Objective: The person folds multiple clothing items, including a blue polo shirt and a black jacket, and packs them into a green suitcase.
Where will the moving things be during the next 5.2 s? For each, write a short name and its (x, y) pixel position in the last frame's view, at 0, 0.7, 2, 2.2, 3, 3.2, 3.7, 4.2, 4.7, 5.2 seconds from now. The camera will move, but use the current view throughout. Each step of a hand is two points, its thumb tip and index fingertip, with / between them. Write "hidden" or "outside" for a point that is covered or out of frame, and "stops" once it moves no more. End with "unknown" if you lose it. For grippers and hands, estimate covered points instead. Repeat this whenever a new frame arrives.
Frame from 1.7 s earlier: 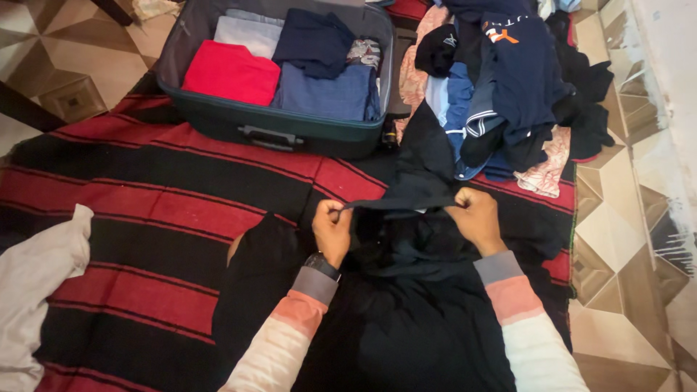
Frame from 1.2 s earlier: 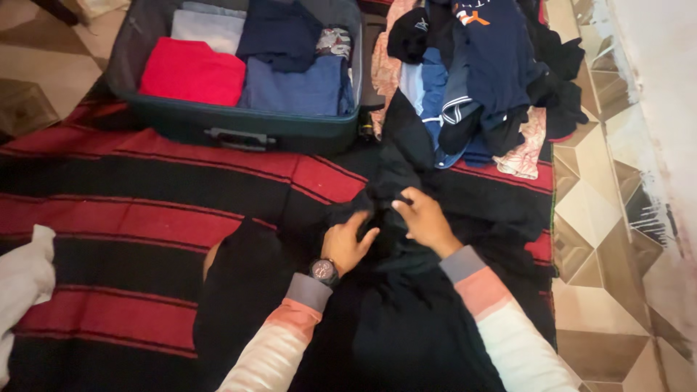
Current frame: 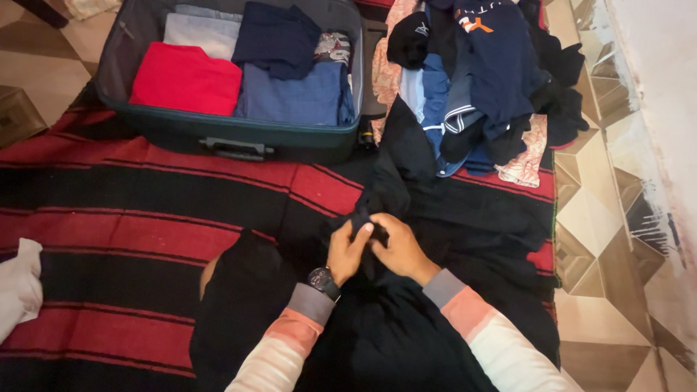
black garment: (392, 212) (381, 211) (396, 222) (404, 225) (398, 245) (417, 248) (558, 259) (451, 244) (426, 230) (621, 243)
left hand: (369, 225)/(371, 222) (347, 218)/(355, 212) (360, 225)/(359, 216) (352, 220)/(314, 193) (358, 264)/(374, 252) (382, 274)/(391, 262) (381, 260)/(385, 254) (411, 298)/(391, 231) (387, 268)/(387, 236) (380, 240)/(377, 225)
right hand: (371, 241)/(368, 219) (361, 242)/(372, 214) (432, 216)/(419, 208) (424, 216)/(413, 206) (440, 211)/(395, 200) (475, 209)/(452, 197) (638, 267)/(625, 231) (485, 224)/(468, 213) (382, 238)/(374, 230) (694, 232)/(676, 199)

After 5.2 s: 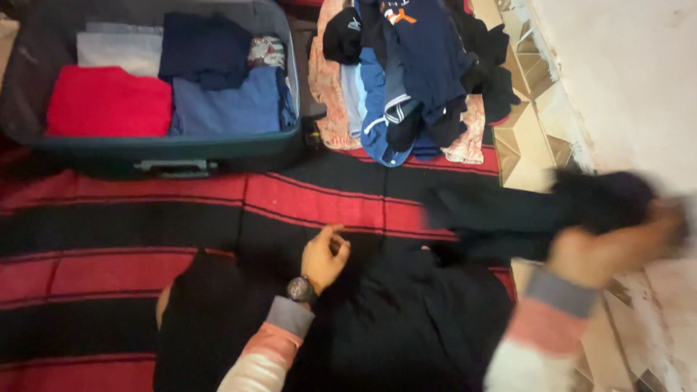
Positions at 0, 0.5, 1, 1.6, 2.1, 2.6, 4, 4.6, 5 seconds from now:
black garment: (561, 212) (506, 24) (447, 99) stops
left hand: (346, 243)/(342, 229) (351, 247)/(349, 235) (343, 258)/(340, 247) (411, 265)/(399, 254) (389, 250)/(385, 247) (338, 243)/(326, 244) (321, 225)/(314, 229) (322, 224)/(315, 226) (317, 240)/(295, 212)
right hand: (619, 193)/(601, 165) (463, 97)/(472, 55) (444, 268)/(445, 245) (580, 281)/(581, 270) (457, 262)/(461, 240) (416, 262)/(413, 259) (415, 254)/(427, 245) (410, 247)/(414, 231) (346, 271)/(344, 252)

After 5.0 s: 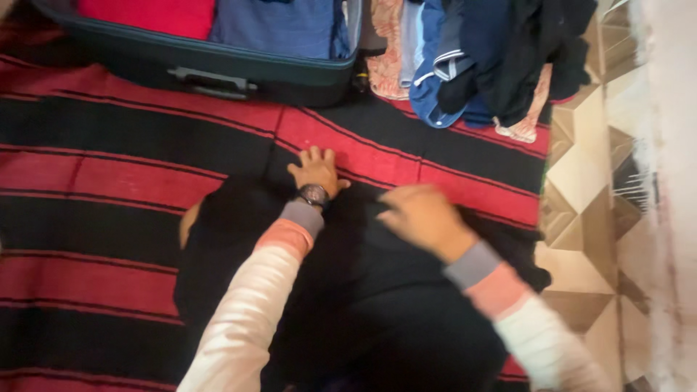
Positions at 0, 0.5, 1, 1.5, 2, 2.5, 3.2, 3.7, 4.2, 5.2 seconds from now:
left hand: (348, 184)/(329, 151) (352, 183)/(326, 145) (353, 184)/(328, 149) (355, 173)/(327, 148) (343, 165)/(328, 144) (342, 167)/(329, 147) (338, 174)/(331, 159) outside outside outside
right hand: (383, 220)/(384, 200) (315, 277)/(318, 281) (296, 387)/(292, 390) (291, 294)/(297, 286) (318, 300)/(320, 294) outside/(312, 387) (369, 165)/(391, 144) stops

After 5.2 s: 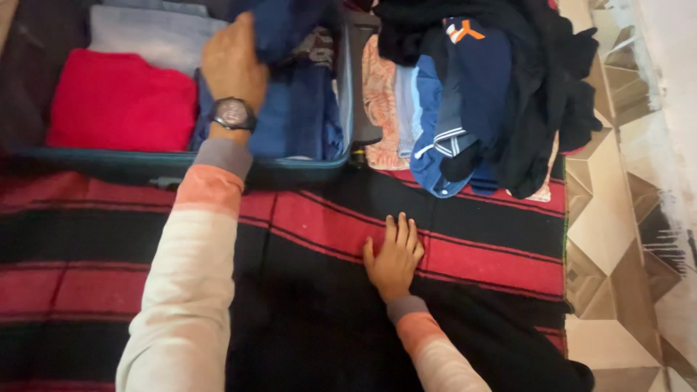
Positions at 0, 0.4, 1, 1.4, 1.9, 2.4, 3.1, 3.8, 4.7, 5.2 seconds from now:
folded navy blue garment: (278, 24) (390, 199) (351, 225) (358, 224) (362, 220) (357, 225) (362, 236) (354, 243) (386, 236) (387, 238)
left hand: (254, 61)/(252, 22) (378, 251)/(388, 233) (345, 265)/(351, 257) (356, 268)/(362, 247) (371, 280)/(375, 248) (222, 277)/(208, 277) (365, 276)/(367, 250) (332, 266)/(319, 233) (340, 277)/(333, 237) (329, 275)/(325, 237)
right hand: (369, 240)/(391, 217) (373, 243)/(400, 222) (410, 271)/(412, 253) (386, 270)/(396, 255) (398, 251)/(395, 228) (407, 250)/(404, 224) (387, 257)/(392, 246) (437, 245)/(451, 229) (492, 231)/(487, 224) (483, 237)/(521, 223)

